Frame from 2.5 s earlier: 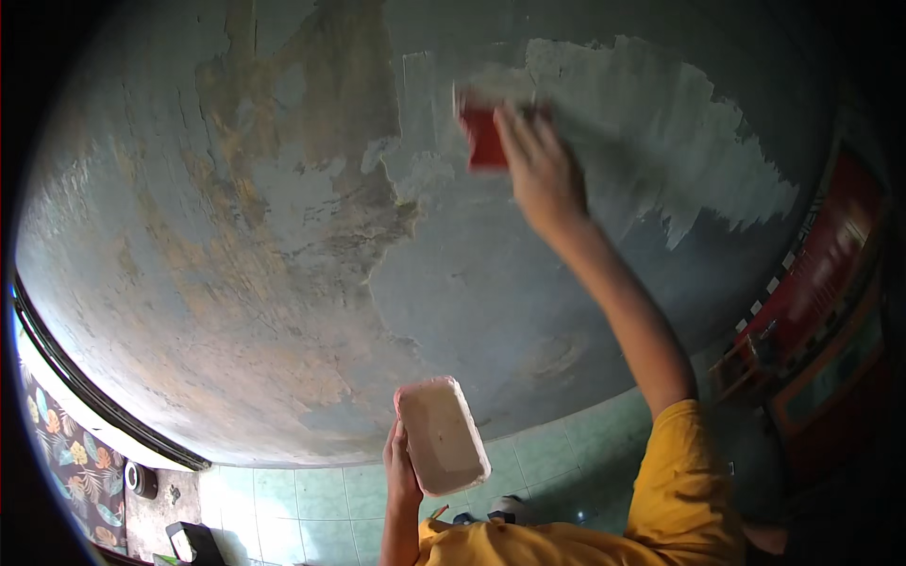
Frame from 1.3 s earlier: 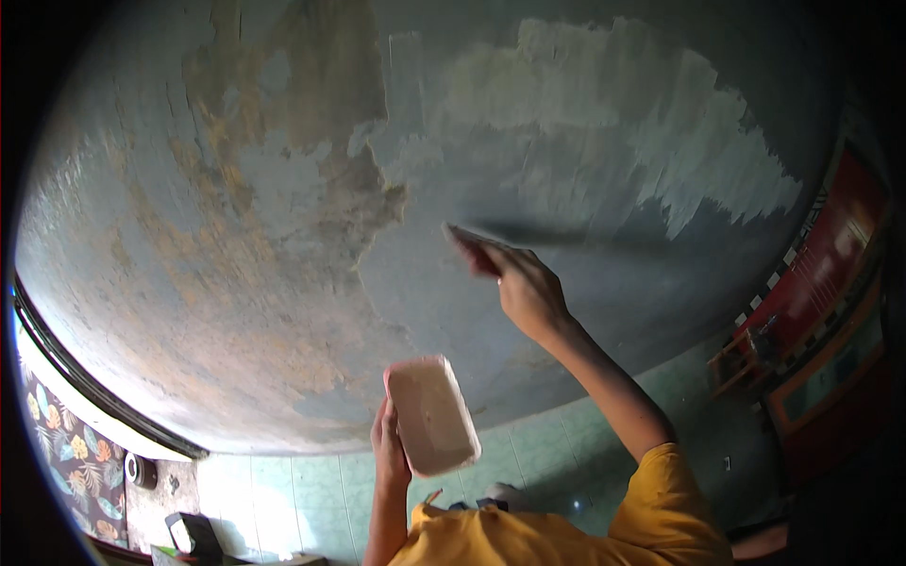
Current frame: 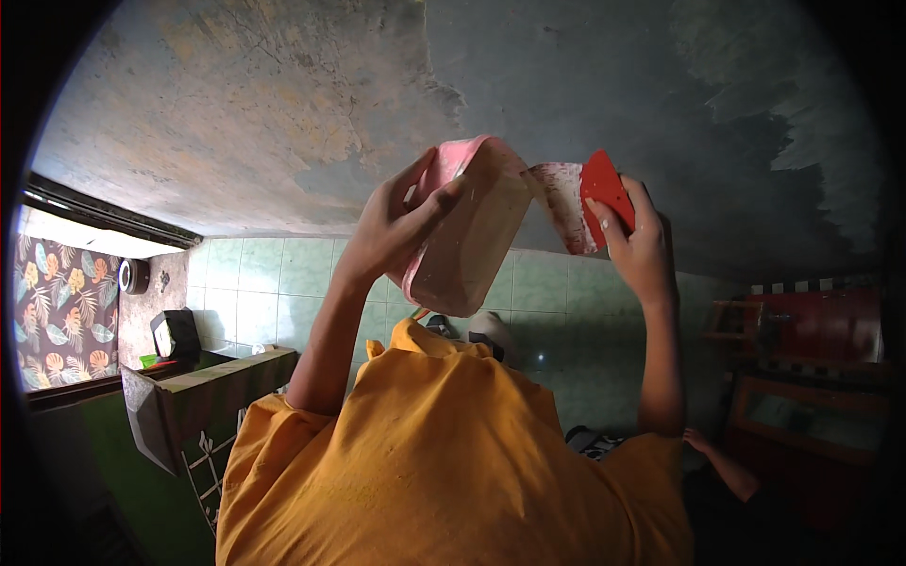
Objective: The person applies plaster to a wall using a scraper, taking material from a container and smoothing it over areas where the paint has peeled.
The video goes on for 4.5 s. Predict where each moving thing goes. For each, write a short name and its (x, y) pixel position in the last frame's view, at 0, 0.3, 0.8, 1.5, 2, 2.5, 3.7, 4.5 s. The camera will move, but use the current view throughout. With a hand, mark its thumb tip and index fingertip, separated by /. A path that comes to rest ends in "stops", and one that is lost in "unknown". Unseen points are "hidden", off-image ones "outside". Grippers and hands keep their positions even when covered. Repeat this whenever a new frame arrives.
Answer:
red plaster scraper: (583, 205) (558, 214) (491, 288) (708, 72) outside outside (593, 40) (600, 38)
pink plastic plaster container: (464, 226) (456, 220) (446, 211) (458, 212) (456, 218) (454, 234) (430, 235) (448, 235)
left hand: (447, 179)/(430, 149) (468, 180)/(438, 138) (452, 167)/(437, 161) (422, 171)/(432, 157) (415, 183)/(424, 169) (416, 196)/(425, 183) (393, 197)/(402, 185) (415, 196)/(421, 183)
right hand: (597, 200)/(608, 177) (574, 207)/(580, 178) (503, 272)/(497, 252) (715, 103)/(714, 75) (631, 6)/outside outside (617, 55)/(608, 23) (609, 61)/(600, 25)

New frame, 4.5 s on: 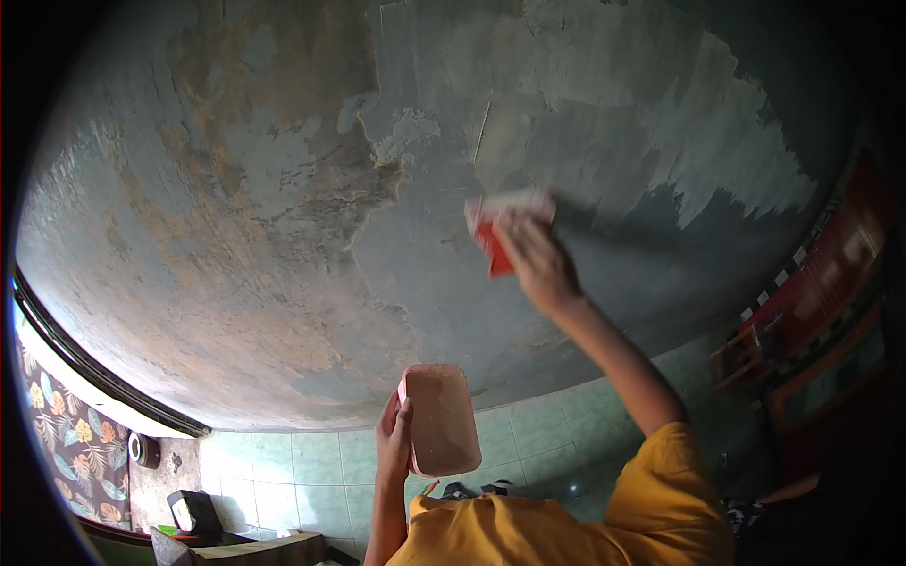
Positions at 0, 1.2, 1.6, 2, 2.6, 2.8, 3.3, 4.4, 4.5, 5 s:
red plaster scraper: (503, 228) (444, 269) (436, 250) (434, 91) (435, 169) (425, 207) (422, 237) (424, 240) (456, 127) (482, 163)
pink plastic plaster container: (440, 420) (416, 432) (415, 433) (416, 430) (412, 422) (412, 422) (415, 422) (410, 430) stops
left hand: (406, 397)/(408, 384) (380, 411)/(385, 398) (380, 415)/(382, 400) (378, 412)/(382, 396) (376, 400)/(380, 386) (375, 400)/(381, 385) (380, 400)/(386, 385) (373, 410)/(380, 395) (377, 409)/(385, 394) (379, 410)/(388, 397)
right hand: (516, 242)/(499, 218) (465, 275)/(447, 251) (453, 268)/(430, 244) (453, 124)/(430, 85) (451, 188)/(430, 156) (448, 207)/(424, 182) (442, 243)/(421, 219) (447, 247)/(425, 223) (484, 141)/(464, 107) (510, 180)/(488, 145)

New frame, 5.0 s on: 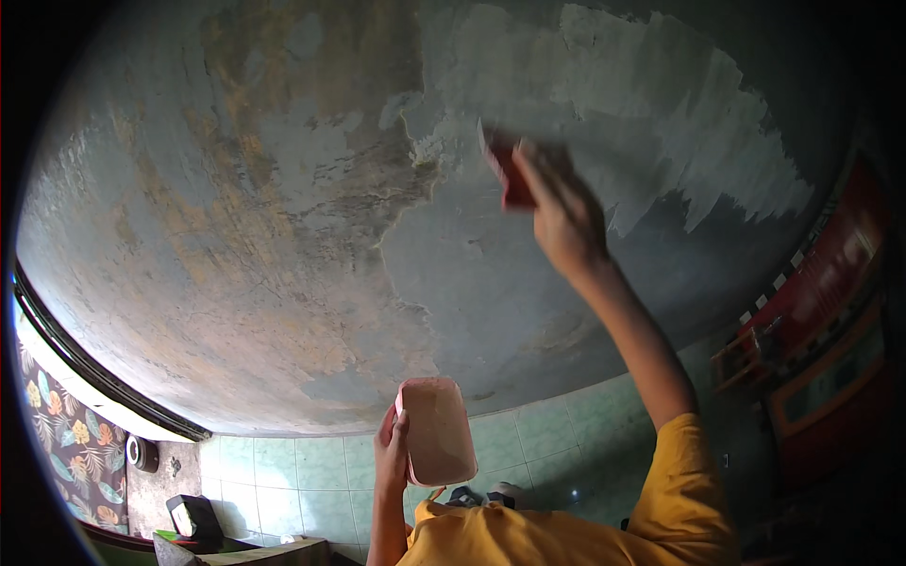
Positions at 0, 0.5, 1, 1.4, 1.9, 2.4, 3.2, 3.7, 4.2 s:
red plaster scraper: (514, 166) (496, 348) (574, 378) (559, 375) (565, 386) (584, 378) (624, 183) (516, 107) (497, 88)
pink plastic plaster container: (437, 432) (439, 405) (483, 411) (530, 405) (551, 404) (543, 405) (499, 406) (473, 403) (469, 398)
left hand: (401, 410)/(407, 397) (399, 384)/(402, 371) (445, 392)/(442, 374) (501, 404)/(480, 378) (528, 405)/(502, 384) (512, 403)/(495, 383) (453, 396)/(458, 372) (429, 393)/(431, 370) (425, 386)/(431, 365)
right hand: (539, 183)/(521, 149) (506, 335)/(500, 338) (591, 365)/(588, 358) (562, 387)/(563, 373) (564, 394)/(568, 387) (592, 365)/(588, 364) (643, 201)/(637, 171) (536, 129)/(520, 95) (522, 95)/(497, 67)

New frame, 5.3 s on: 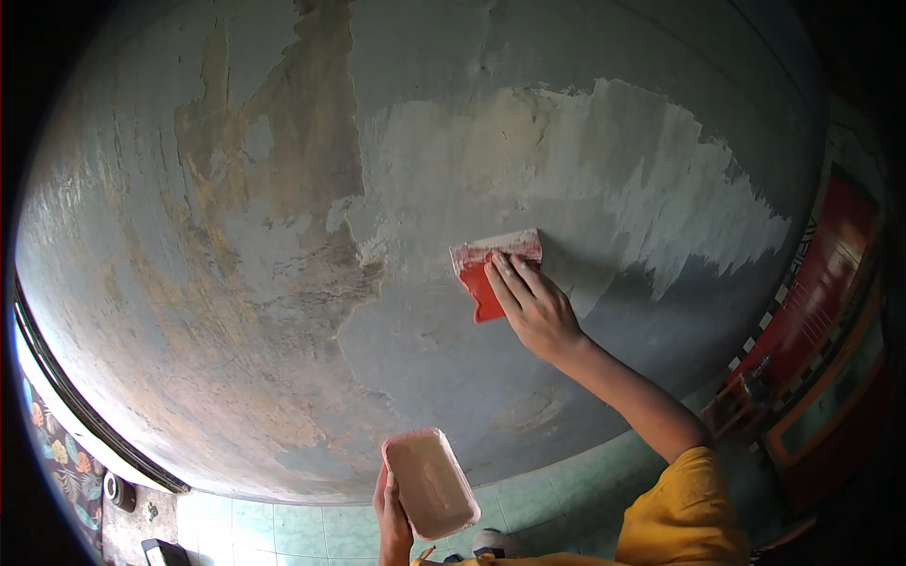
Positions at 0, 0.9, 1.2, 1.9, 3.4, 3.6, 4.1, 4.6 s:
red plaster scraper: (493, 272) (517, 174) (536, 170) (522, 236) (505, 268) (481, 328) (453, 323) (448, 316)
pink plastic plaster container: (432, 484) (424, 487) (424, 484) (431, 486) (421, 493) (418, 495) (412, 497) (411, 495)
left hand: (388, 470)/(397, 452) (383, 471)/(392, 454) (383, 467)/(393, 451) (391, 471)/(398, 453) (380, 479)/(388, 462) (378, 480)/(386, 462) (369, 485)/(376, 467) unknown
right hand: (509, 280)/(493, 252) (546, 188)/(528, 158) (572, 185)/(548, 153) (544, 254)/(529, 219) (531, 284)/(516, 255) (507, 333)/(491, 309) (476, 327)/(462, 301) (464, 331)/(446, 301)

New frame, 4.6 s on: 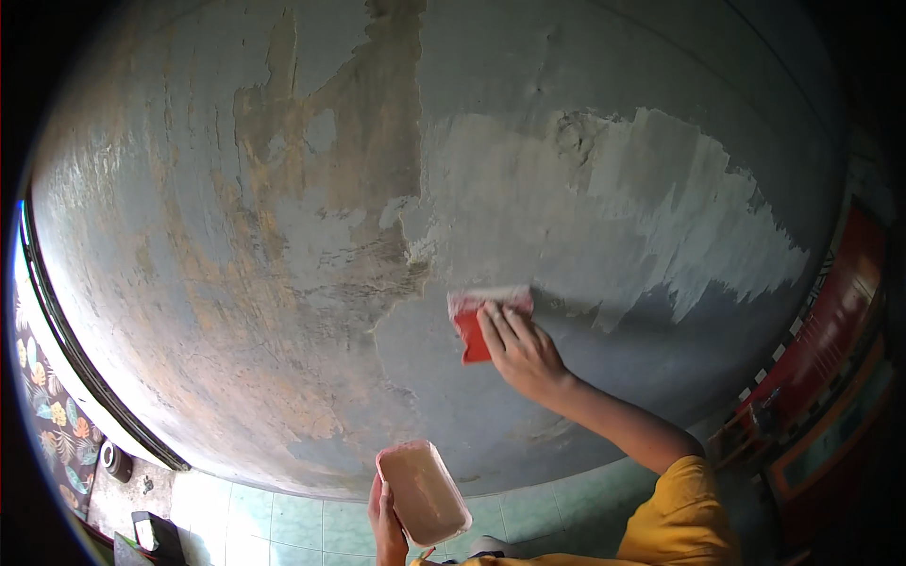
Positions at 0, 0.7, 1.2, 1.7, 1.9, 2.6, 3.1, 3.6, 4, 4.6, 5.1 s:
red plaster scraper: (483, 320) (454, 215) (426, 320) (434, 359) (445, 230) (483, 460) (517, 499) (558, 455) (529, 483) (439, 522) (422, 434)
pink plastic plaster container: (426, 493) (426, 489) (417, 497) (408, 498) (408, 502) (429, 487) (466, 501) (492, 510) (469, 503) (376, 481) (344, 464)
right hand: (497, 336)/(482, 305) (483, 225)/(468, 193) (450, 325)/(428, 298) (454, 365)/(432, 338) (465, 262)/(451, 219) (490, 447)/(483, 442) (532, 503)/(521, 494) (567, 446)/(565, 432) (535, 471)/(529, 454) (440, 509)/(432, 494) (432, 423)/(434, 416)

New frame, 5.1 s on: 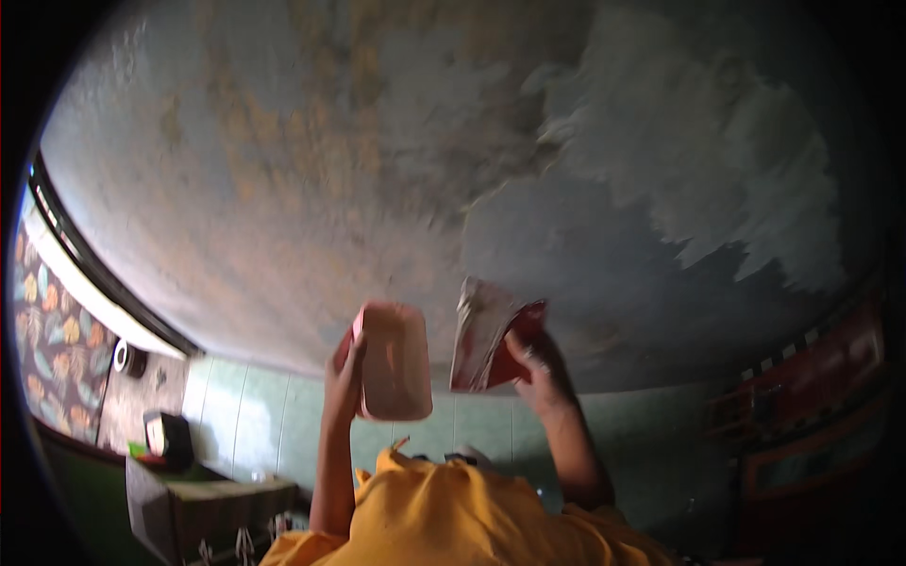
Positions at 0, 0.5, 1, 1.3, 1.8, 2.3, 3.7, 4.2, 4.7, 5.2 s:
red plaster scraper: (495, 337) (541, 117) (549, 56) (534, 106) (519, 147) (500, 217) (499, 220) (539, 80) (542, 93) (525, 151)
pink plastic plaster container: (392, 361) (402, 373) (413, 378) (400, 386) (394, 389) (393, 394) (399, 397) (399, 391) (402, 396) (393, 399)
left hand: (360, 332)/(367, 319) (370, 342)/(379, 328) (382, 348)/(392, 340) (370, 357)/(383, 347) (365, 359)/(377, 350) (364, 365)/(376, 353) (368, 366)/(376, 354) (371, 361)/(380, 350) (374, 366)/(383, 354) (364, 370)/(374, 356)
right hand: (512, 327)/(508, 317) (557, 143)/(543, 94) (572, 72)/(556, 36) (565, 128)/(550, 87) (555, 166)/(535, 130) (526, 229)/(513, 201) (513, 242)/(503, 207) (566, 112)/(548, 68) (578, 122)/(564, 74) (545, 180)/(534, 136)

